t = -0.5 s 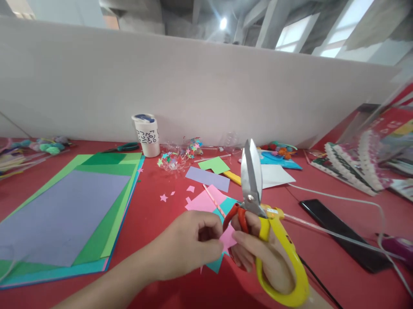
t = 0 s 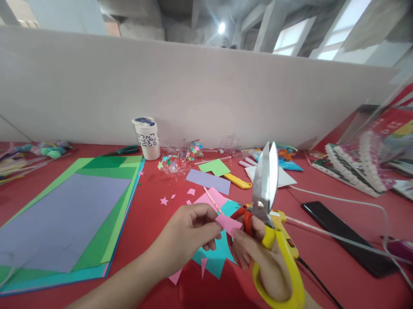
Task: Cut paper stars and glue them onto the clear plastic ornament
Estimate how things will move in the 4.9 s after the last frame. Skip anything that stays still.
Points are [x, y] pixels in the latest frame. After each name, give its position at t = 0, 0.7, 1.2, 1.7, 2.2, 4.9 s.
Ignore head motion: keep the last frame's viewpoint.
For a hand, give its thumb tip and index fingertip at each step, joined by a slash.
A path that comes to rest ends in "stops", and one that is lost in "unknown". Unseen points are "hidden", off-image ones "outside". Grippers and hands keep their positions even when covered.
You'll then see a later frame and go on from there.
large scissors with yellow and red handles: [266, 223] [228, 239] stops
small pink paper piece: [228, 224] [196, 185] stops
left hand: [223, 227]/[214, 232] [191, 189]/[189, 199] [192, 191]/[189, 201] stops
right hand: [233, 224]/[243, 248] [213, 255]/[223, 260] [214, 254]/[228, 260] [211, 252]/[227, 264] [217, 257]/[226, 265] [216, 253]/[226, 266]

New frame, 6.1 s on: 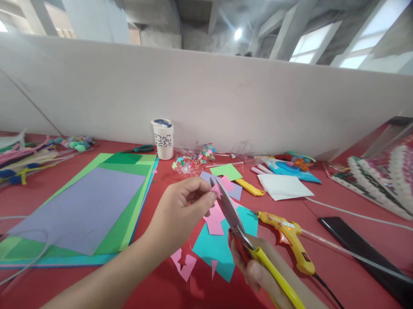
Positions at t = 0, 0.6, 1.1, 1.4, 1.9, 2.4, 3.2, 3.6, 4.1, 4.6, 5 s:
large scissors with yellow and red handles: [245, 243] [245, 242] [244, 241] [257, 234] [270, 232] [276, 231] [245, 238] [244, 243] stops
small pink paper piece: [217, 191] [219, 191] [218, 191] [234, 226] [239, 244] [242, 232] [209, 183] [212, 188] stops
left hand: [214, 194]/[212, 206] [217, 195]/[216, 207] [217, 195]/[214, 208] [229, 230]/[224, 236] [238, 250]/[232, 255] [240, 241]/[233, 239] [206, 185]/[203, 192] [210, 191]/[208, 198] stops
right hand: [239, 256]/[241, 267] [244, 257]/[245, 272] [240, 250]/[244, 271] [241, 238]/[245, 259] [238, 234]/[247, 250] [245, 230]/[254, 250] [229, 257]/[234, 255] [232, 256]/[238, 265] [231, 251]/[239, 268] [235, 250]/[235, 264] [234, 250]/[239, 267]

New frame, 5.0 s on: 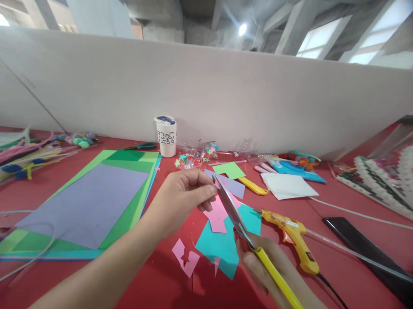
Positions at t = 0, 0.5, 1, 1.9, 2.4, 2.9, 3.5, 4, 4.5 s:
small pink paper piece: [217, 185] [217, 186] [217, 185] [218, 189] [220, 190] [221, 192] stops
left hand: [215, 188]/[214, 195] [215, 188]/[213, 195] [217, 187]/[214, 196] [218, 190]/[215, 197] [220, 187]/[219, 196] [220, 190]/[217, 201] [222, 193]/[220, 203] stops
right hand: [238, 248]/[243, 264] [238, 246]/[240, 260] [237, 249]/[247, 264] [227, 252]/[234, 253] [234, 252]/[240, 257] [247, 251]/[245, 263] [243, 248]/[233, 263] [243, 250]/[232, 262] [241, 249]/[242, 268]

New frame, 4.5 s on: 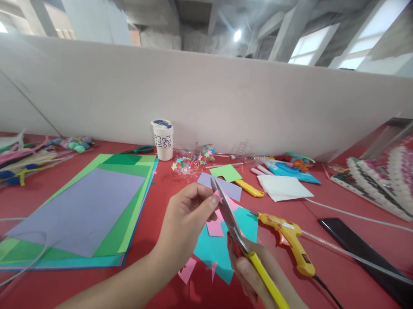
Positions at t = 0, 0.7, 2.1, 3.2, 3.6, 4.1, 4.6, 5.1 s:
large scissors with yellow and red handles: [242, 245] [262, 232] [274, 231] [250, 237] [243, 239] stops
small pink paper piece: [217, 197] [241, 247] [245, 236] [214, 188] stops
left hand: [218, 198]/[214, 207] [238, 250]/[234, 253] [244, 243]/[239, 241] [213, 188]/[214, 196] [210, 187]/[211, 196] stops
right hand: [236, 254]/[237, 273] [233, 240]/[248, 257] [244, 234]/[260, 251] unknown

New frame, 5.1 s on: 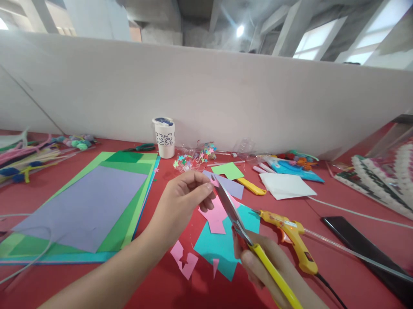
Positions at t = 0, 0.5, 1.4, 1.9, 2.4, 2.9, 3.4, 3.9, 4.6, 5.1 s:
right hand: [238, 245]/[243, 260] [242, 248]/[246, 263] [241, 247]/[244, 264] [237, 246]/[243, 264] [238, 246]/[242, 262] [239, 247]/[244, 266] [234, 252]/[228, 237] [241, 252]/[237, 265] unknown

